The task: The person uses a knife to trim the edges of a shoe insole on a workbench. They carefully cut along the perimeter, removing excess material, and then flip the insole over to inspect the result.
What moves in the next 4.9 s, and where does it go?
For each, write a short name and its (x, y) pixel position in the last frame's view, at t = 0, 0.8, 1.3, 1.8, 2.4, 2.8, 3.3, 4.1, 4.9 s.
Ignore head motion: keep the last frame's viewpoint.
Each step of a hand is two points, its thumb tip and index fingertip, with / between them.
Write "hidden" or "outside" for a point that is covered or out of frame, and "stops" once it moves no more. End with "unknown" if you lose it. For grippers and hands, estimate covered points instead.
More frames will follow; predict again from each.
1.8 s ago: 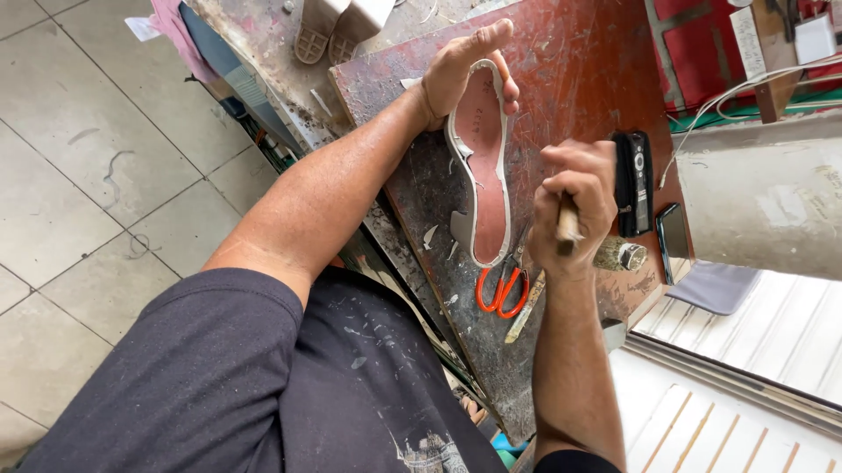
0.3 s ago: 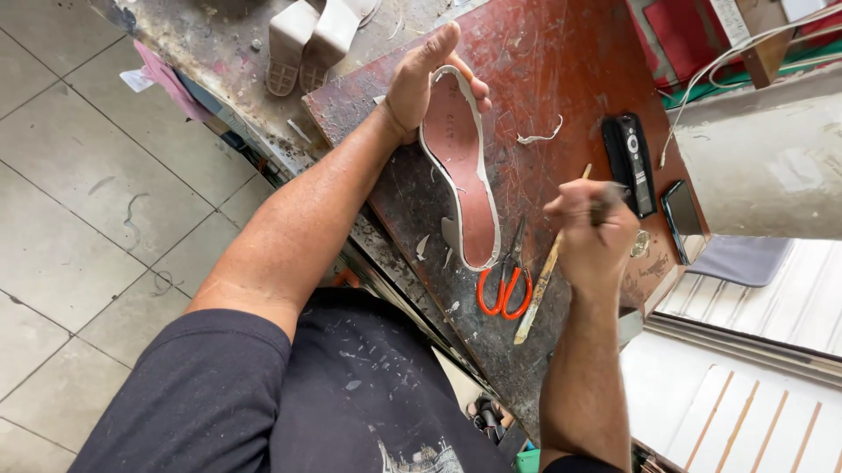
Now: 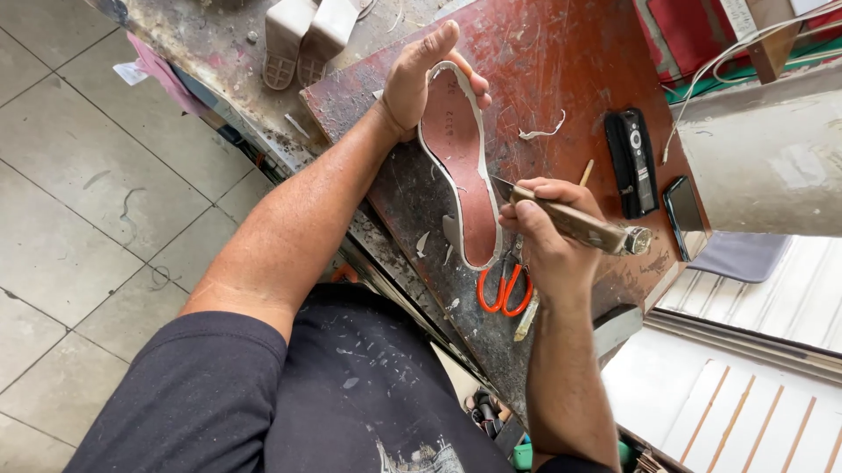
wooden-handled knife: (559, 215) (558, 180) (560, 169) (551, 189) (554, 195) (551, 191) (530, 194) (547, 192) (489, 239)
right hand: (521, 209)/(538, 194) (524, 175)/(537, 171) (524, 167)/(536, 165) (511, 183)/(524, 179) (523, 179)/(535, 182) (515, 176)/(530, 178) (499, 189)/(516, 177) (513, 175)/(524, 176) (468, 224)/(474, 213)

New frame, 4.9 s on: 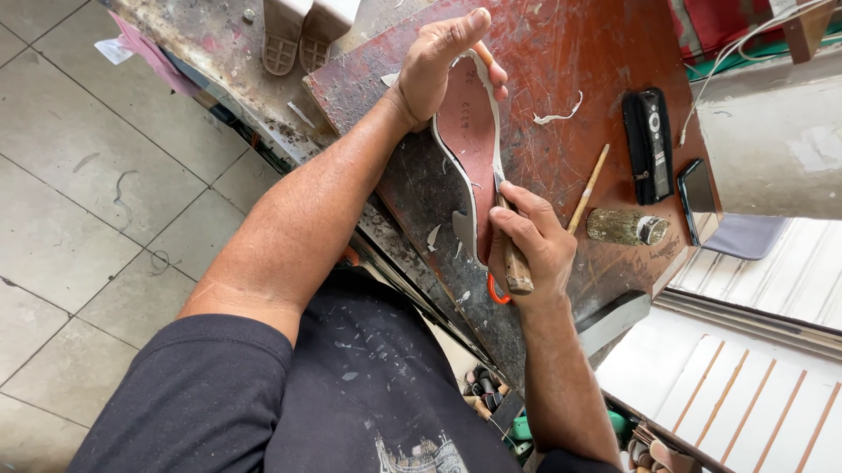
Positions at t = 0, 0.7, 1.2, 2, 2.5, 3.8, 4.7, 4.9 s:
wooden-handled knife: (510, 239) (518, 225) (512, 240) (545, 220) (487, 160) (535, 83) (505, 138) (499, 56)
left hand: (489, 18)/(500, 82) (496, 23)/(495, 75) (499, 26)/(494, 64) (495, 34)/(478, 54) (493, 26)/(482, 51) (474, 10)/(493, 68) outside/(500, 66) outside/(489, 60)
right hand: (488, 224)/(496, 212) (494, 214)/(500, 200) (490, 229)/(494, 212) (521, 194)/(538, 188) (501, 172)/(510, 164) (514, 109)/(547, 88) (491, 151)/(505, 147) (474, 76)/(501, 74)

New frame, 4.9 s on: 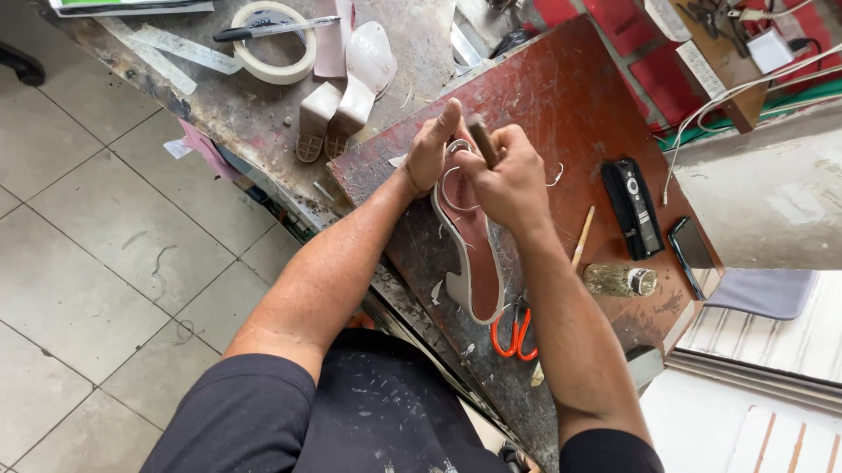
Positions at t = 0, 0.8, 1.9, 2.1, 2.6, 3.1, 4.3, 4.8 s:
white heeled shoe sole with pink insole: (468, 233) (470, 229) (469, 205) (481, 204) (476, 191) (454, 233) (448, 206) (448, 207)
wooden-handled knife: (483, 142) (545, 185) (620, 316) (627, 337) (555, 292) (516, 246) (473, 228) (462, 230)
thin white trimming strip: (443, 187) (512, 186) (522, 152) stops
left hand: (455, 100)/(476, 144) (457, 97)/(485, 151) (503, 122)/(474, 126) (490, 251)/(486, 200) (465, 248)/(448, 195) (425, 247)/(436, 197) (434, 226)/(428, 187) (432, 225)/(428, 189)
right hand: (464, 157)/(486, 155) (522, 194)/(532, 180) (626, 311)/(598, 289) (591, 316)/(611, 308) (512, 278)/(533, 268) (473, 233)/(487, 223) (440, 206)/(457, 204) (429, 207)/(442, 208)

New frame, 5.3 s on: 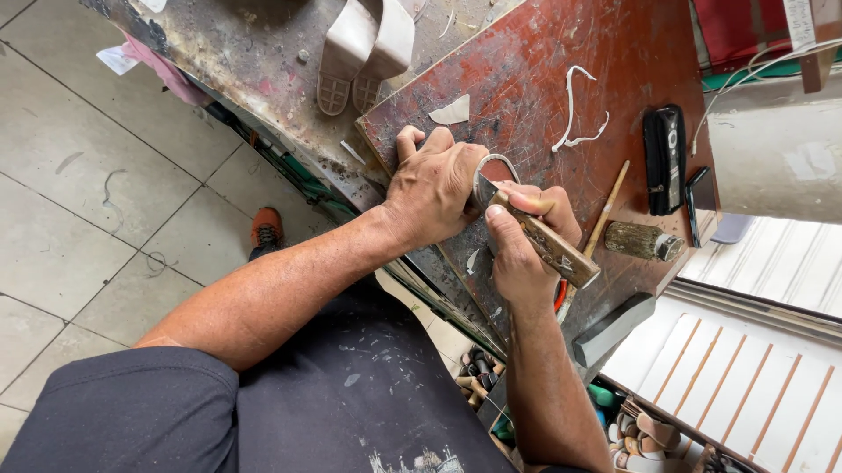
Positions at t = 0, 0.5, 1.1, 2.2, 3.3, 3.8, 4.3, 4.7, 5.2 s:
white heeled shoe sole with pink insole: (499, 184) (498, 185) (500, 201) (509, 209) (503, 213) (502, 215) (497, 212) (496, 207) (496, 202)
wooden-handled knife: (537, 233) (543, 233) (549, 233) (567, 190) (563, 226) (564, 241) (563, 259) (561, 271) (557, 278)
left hand: (475, 198)/(481, 163) (474, 199)/(482, 164) (474, 201)/(480, 163) (481, 175)/(496, 128) (489, 185)/(492, 147) (492, 186)/(494, 147) (485, 183)/(494, 141) (482, 181)/(491, 140) (485, 180)/(491, 135)
right hand: (492, 206)/(511, 208) (497, 214)/(517, 210) (497, 222)/(516, 213) (538, 179)/(541, 172) (533, 215)/(542, 214) (536, 228)/(546, 229) (538, 247)/(543, 245) (536, 260)/(542, 258) (531, 265)/(538, 262)

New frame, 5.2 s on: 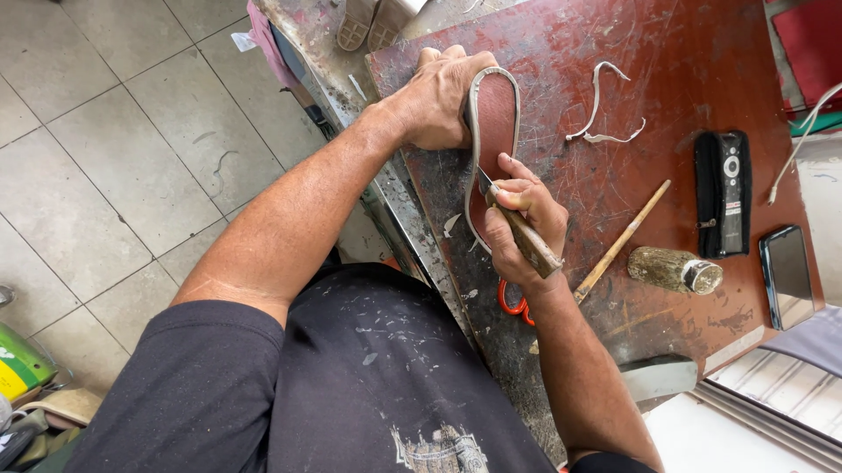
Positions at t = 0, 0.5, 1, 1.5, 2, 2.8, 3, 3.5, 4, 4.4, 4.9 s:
white heeled shoe sole with pink insole: (491, 164) (490, 166) (493, 171) (467, 161) (468, 153) (463, 153) (463, 151) (468, 156) (462, 157) (460, 156) (466, 153)
wooden-handled knife: (520, 227) (520, 241) (564, 202) (626, 230) (520, 146) (521, 96) (520, 94) (531, 109) (560, 132) (544, 52) (549, 174)
thin white trimming strip: hidden hidden hidden hidden hidden hidden hidden (503, 99) (490, 116) (479, 112) (520, 145)
left hand: (480, 135)/(491, 88) (483, 134)/(491, 89) (475, 130)/(483, 93) (463, 99)/(504, 71) (447, 90)/(495, 69) (462, 103)/(494, 73) (464, 104)/(494, 70) (471, 108)/(506, 70) (465, 106)/(506, 65) (464, 108)/(500, 72) (459, 102)/(497, 74)
right hand: (495, 207)/(500, 201) (491, 219)/(495, 215) (544, 175)/(535, 168) (578, 258)/(620, 201) (514, 167)/(529, 133) (519, 114)/(527, 91) (514, 109)/(523, 88) (536, 115)/(540, 105) (500, 122)/(519, 143) (496, 84)/(518, 83) (502, 172)/(516, 180)

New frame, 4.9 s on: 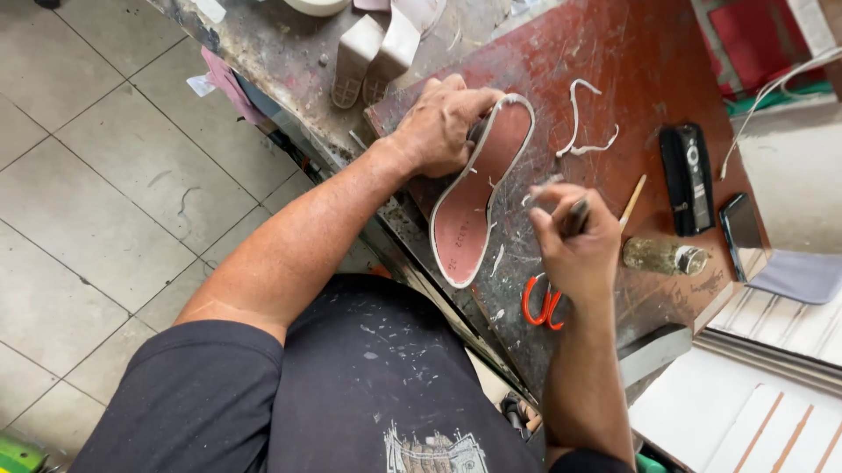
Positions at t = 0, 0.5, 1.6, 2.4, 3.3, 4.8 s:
white heeled shoe sole with pink insole: (478, 189) (482, 174) (481, 186) (475, 196) (427, 348) outside
wooden-handled knife: (574, 214) (434, 230) (491, 269) (524, 142) (553, 253) outside
left hand: (463, 143)/(498, 115) (463, 140)/(499, 107) (470, 139)/(504, 113) (494, 136)/(501, 110) (467, 302)/(489, 287) outside
right hand: (527, 214)/(545, 224) (461, 217)/(457, 222) (484, 271)/(487, 271) (463, 154)/(537, 126) (493, 279)/(505, 281) outside

